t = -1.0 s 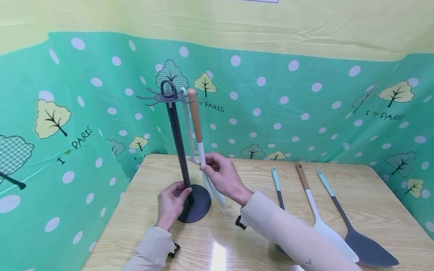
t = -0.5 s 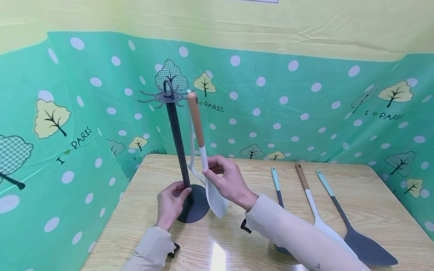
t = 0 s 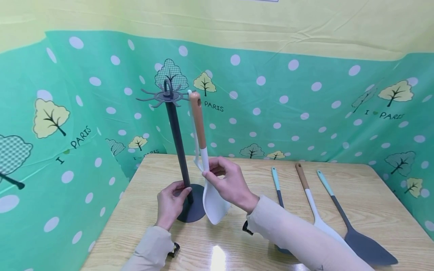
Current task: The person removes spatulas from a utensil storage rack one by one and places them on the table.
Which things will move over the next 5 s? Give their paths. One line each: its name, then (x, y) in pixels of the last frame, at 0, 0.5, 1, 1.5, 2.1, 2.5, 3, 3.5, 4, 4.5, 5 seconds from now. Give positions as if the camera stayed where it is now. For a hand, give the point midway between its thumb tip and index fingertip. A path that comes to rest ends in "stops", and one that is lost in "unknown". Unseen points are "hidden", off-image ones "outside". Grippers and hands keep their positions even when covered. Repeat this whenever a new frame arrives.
white spatula with wooden handle: (205, 161) (209, 166) (218, 169) (228, 173) (239, 178) (244, 182) (249, 189) (252, 195) (253, 199) (254, 200) (251, 203)
right hand: (201, 170) (205, 175) (213, 178) (223, 179) (234, 181) (240, 184) (246, 188) (249, 191) (251, 196) (251, 198) (249, 202)

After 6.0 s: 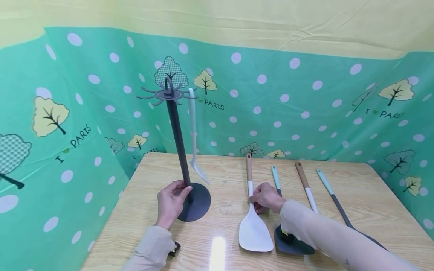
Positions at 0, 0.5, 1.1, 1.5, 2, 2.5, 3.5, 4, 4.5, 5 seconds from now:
white spatula with wooden handle: (251, 202) (252, 202) (252, 201) (252, 202) (252, 202) (252, 227) stops
right hand: (249, 202) (249, 202) (250, 202) (250, 202) (251, 199) (255, 186) (239, 170) (221, 162) (197, 152) (188, 159)

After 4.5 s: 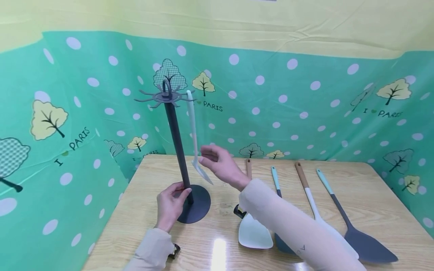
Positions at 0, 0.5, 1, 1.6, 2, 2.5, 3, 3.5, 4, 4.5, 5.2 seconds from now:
light gray spatula with mint handle: (195, 141) (193, 145) (196, 147) (199, 152) (202, 156) (206, 159) (209, 159) (217, 159) (223, 162) (223, 171) (223, 179)
right hand: (196, 153) (187, 160) (191, 163) (194, 167) (198, 171) (203, 173) (206, 173) (212, 172) (217, 173) (218, 176) (219, 183)

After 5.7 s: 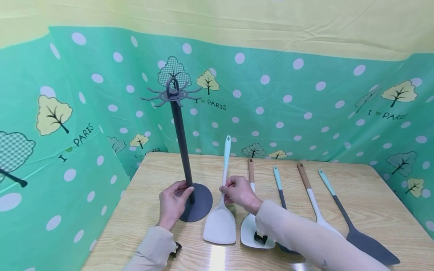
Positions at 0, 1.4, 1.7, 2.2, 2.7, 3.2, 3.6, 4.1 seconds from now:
light gray spatula with mint handle: (223, 190) (224, 196) (225, 197) (225, 198) (225, 200) stops
right hand: (220, 191) (221, 195) (222, 196) (223, 197) (223, 199) (223, 201) (223, 201) (224, 195)

